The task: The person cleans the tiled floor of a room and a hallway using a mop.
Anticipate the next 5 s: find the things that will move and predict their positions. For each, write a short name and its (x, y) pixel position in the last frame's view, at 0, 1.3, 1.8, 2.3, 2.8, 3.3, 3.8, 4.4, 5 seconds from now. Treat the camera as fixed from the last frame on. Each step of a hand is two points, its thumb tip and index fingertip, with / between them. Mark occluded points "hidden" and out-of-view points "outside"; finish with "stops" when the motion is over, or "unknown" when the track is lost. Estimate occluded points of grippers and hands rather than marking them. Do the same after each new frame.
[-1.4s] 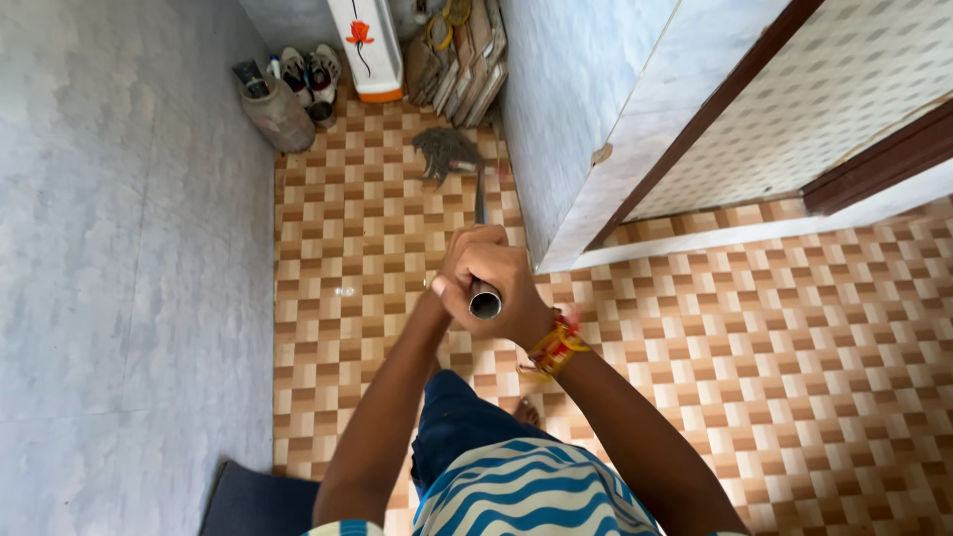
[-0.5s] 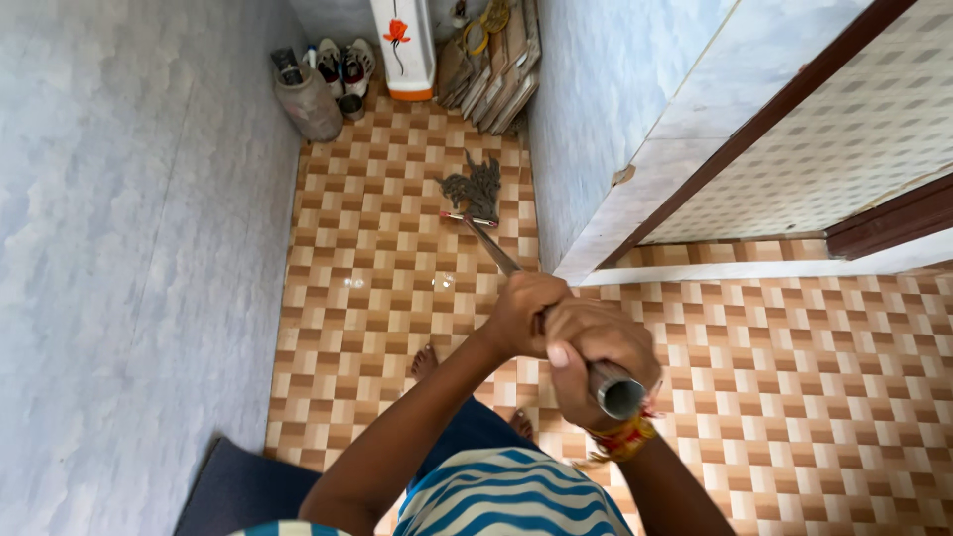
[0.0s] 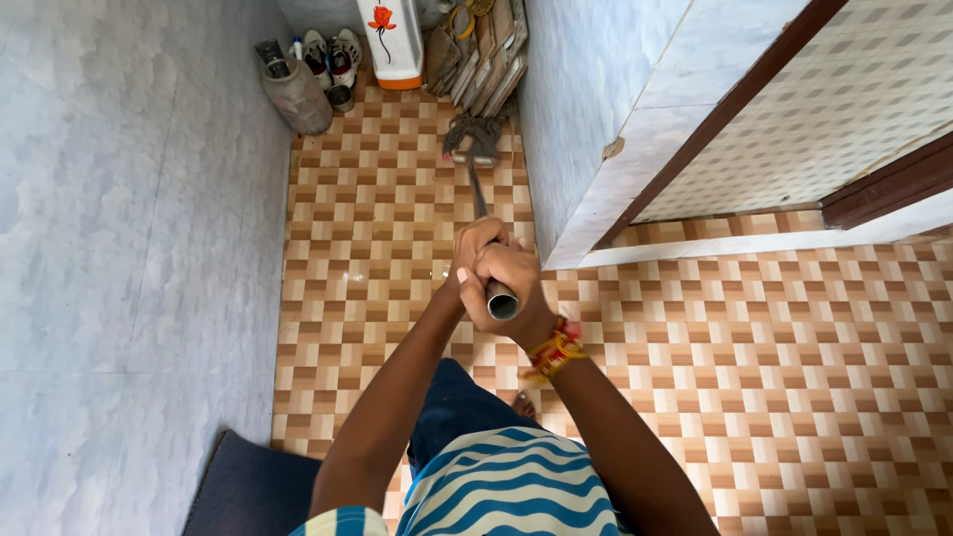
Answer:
string mop with steel handle: (479, 204) (494, 208) (456, 255) (430, 169) (448, 138) (511, 265) (436, 264) (421, 202) (679, 304)
left hand: (515, 242)/(496, 248) (542, 237)/(521, 254) (529, 283)/(506, 292) (470, 214)/(458, 216) (497, 179)/(477, 190) (563, 285)/(546, 300) (486, 284)/(474, 299) (468, 231)/(450, 242) (752, 330)/(724, 311)
right hand: (466, 274)/(490, 289) (479, 272)/(497, 283) (482, 351)/(511, 355) (432, 249)/(451, 248) (459, 206)/(485, 204) (587, 370)/(604, 347) (488, 364)/(510, 348) (453, 279)/(475, 270) (881, 329)/(888, 357)

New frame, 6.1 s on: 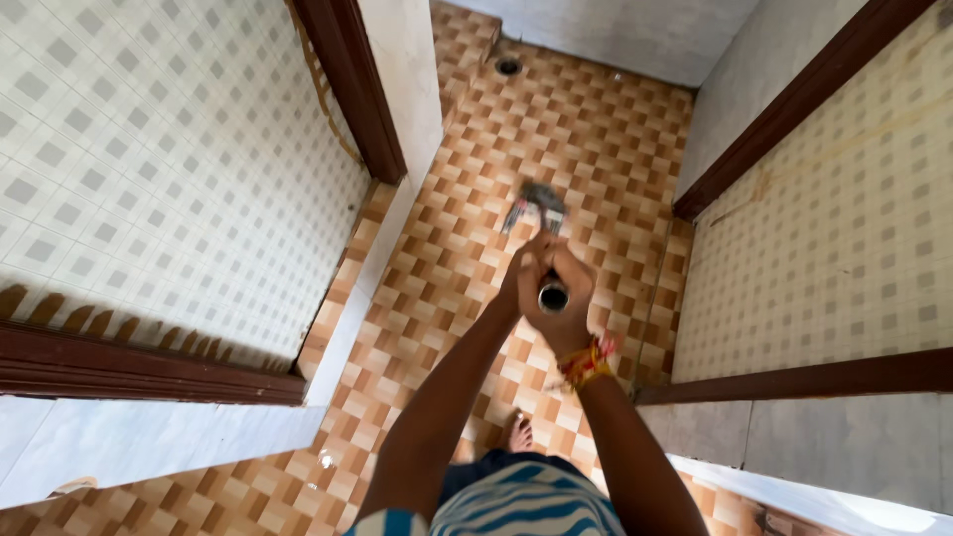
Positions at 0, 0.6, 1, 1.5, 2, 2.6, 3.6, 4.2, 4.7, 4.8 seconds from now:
string mop with steel handle: (543, 226) (583, 140) (577, 46) (591, 76) (591, 160) (537, 76) (618, 108) (676, 123) (679, 18) (688, 9)
left hand: (554, 256)/(561, 261) (649, 192)/(622, 199) (623, 92)/(605, 102) (603, 130)/(589, 123) (621, 222)/(592, 233) (551, 134)/(549, 122) (638, 193)/(618, 186) (673, 187)/(656, 185) (696, 60)/(694, 77) (707, 45)/(715, 62)
right hand: (528, 260)/(546, 280) (652, 160)/(674, 163) (616, 53)/(624, 58) (570, 111)/(596, 115) (621, 183)/(656, 188) (542, 104)/(554, 109) (627, 70)/(634, 90) (648, 128)/(657, 140) (674, 21)/(694, 20) (683, 2)/outside

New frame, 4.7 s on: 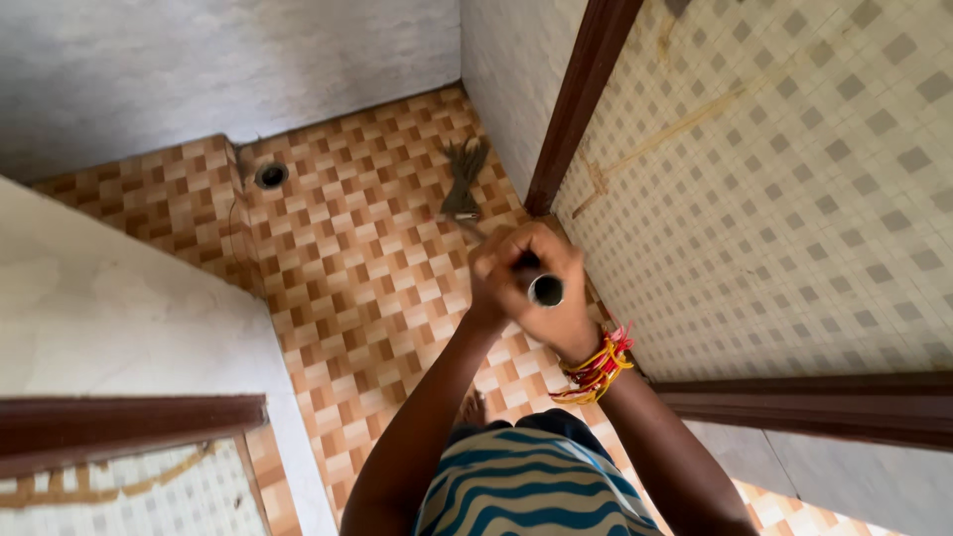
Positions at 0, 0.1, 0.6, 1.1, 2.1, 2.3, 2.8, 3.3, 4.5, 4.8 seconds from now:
string mop with steel handle: (474, 232) (479, 223) (553, 71) outside outside outside (556, 26) (565, 124) (694, 161) (733, 140)
cream checkered door: (759, 208) (759, 208) (759, 208) (759, 208) (759, 208) (824, 125) (813, 132) (931, 292) stops
left hand: (519, 249)/(525, 256) (518, 226)/(535, 231) (650, 17)/(631, 17) outside outside outside outside (560, 160)/(555, 151) (729, 230)/(712, 224) (759, 203)/(752, 191)
right hand: (487, 274)/(511, 265) (487, 264)/(510, 227) (669, 40)/(696, 33) (674, 3)/(666, 16) outside outside (709, 27)/(693, 41) (648, 49)/(643, 79) (791, 198)/(774, 217) (773, 177)/(765, 186)

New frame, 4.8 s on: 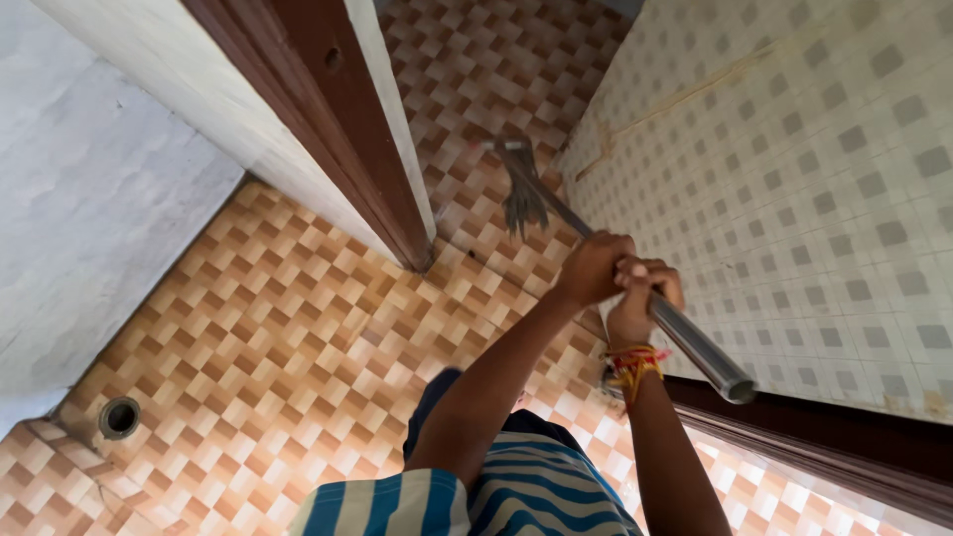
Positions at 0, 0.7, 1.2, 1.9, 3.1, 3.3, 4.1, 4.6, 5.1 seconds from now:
string mop with steel handle: (573, 222) outside outside outside outside outside outside outside outside
left hand: (637, 273)/(623, 265) (589, 42)/(564, 45) outside outside outside outside outside outside outside
right hand: (641, 268)/(639, 283) (583, 5)/(589, 21) outside outside outside outside outside outside outside

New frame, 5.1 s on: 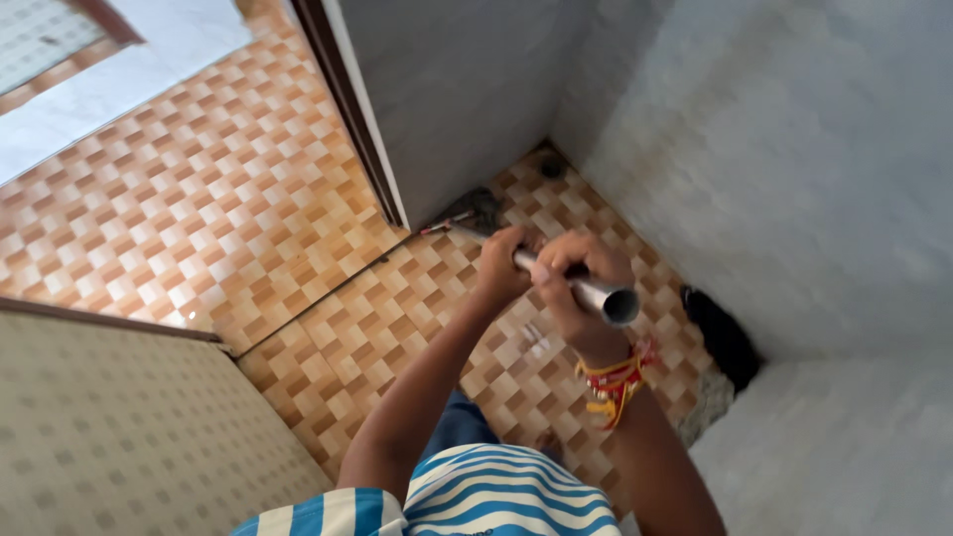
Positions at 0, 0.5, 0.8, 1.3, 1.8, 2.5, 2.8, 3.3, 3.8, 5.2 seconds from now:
string mop with steel handle: (484, 235) (614, 351) (571, 347) (574, 348) (644, 387) (680, 401) (629, 333) (658, 324) (610, 288) (678, 313)
left hand: (546, 256)/(531, 248) (627, 305)/(598, 303) (620, 304)/(606, 306) (617, 310)/(612, 317) (685, 332)/(671, 327) (745, 337)/(724, 338) (683, 315)/(674, 322) (706, 284)/(691, 294) (611, 302)/(618, 316) (712, 339)/(703, 337)
right hand: (541, 265)/(557, 269) (705, 355)/(724, 388) (660, 380)/(693, 378) (616, 371)/(637, 387) (695, 404)/(721, 390) (785, 375)/(796, 396) (716, 377)/(719, 387) (733, 317)/(748, 338) (630, 351)/(647, 365) (737, 383)/(756, 396)

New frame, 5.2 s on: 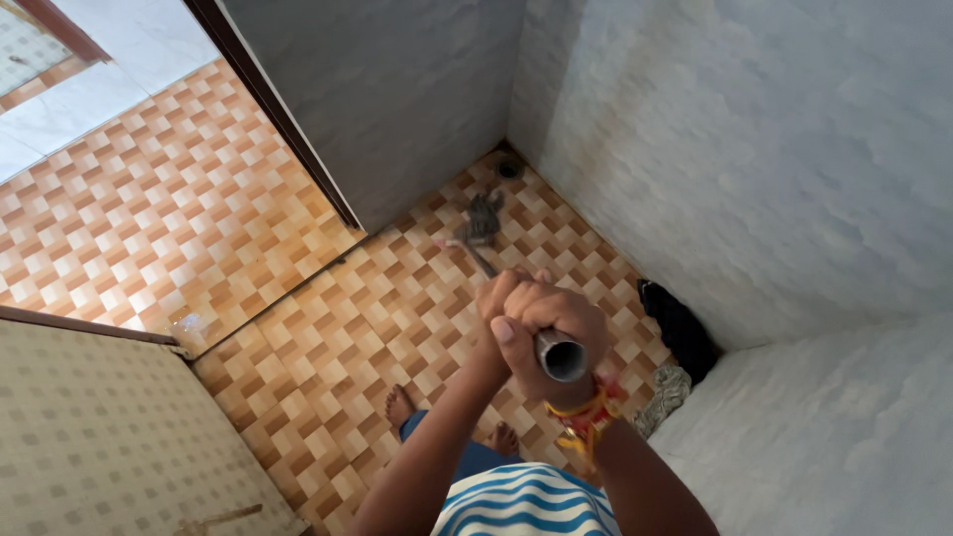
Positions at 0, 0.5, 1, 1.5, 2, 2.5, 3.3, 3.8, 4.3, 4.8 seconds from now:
string mop with steel handle: (485, 268) (502, 265) (480, 300) (479, 303) (451, 262) (454, 359) (528, 341) (478, 271) (457, 287) (426, 316)
left hand: (545, 300)/(538, 298) (559, 291)/(548, 288) (534, 332)/(524, 344) (566, 329)/(559, 327) (516, 287)/(508, 296) (568, 411)/(551, 386) (691, 329)/(660, 336) (591, 275)/(572, 267) (562, 309)/(550, 297) (519, 355)/(498, 350)
right hand: (502, 322)/(523, 335) (521, 296)/(531, 313) (496, 391)/(510, 401) (517, 382)/(537, 391) (467, 326)/(483, 333) (513, 493)/(546, 495) (755, 375)/(778, 379) (602, 278)/(604, 300) (568, 326)/(575, 345) (514, 382)/(527, 396)

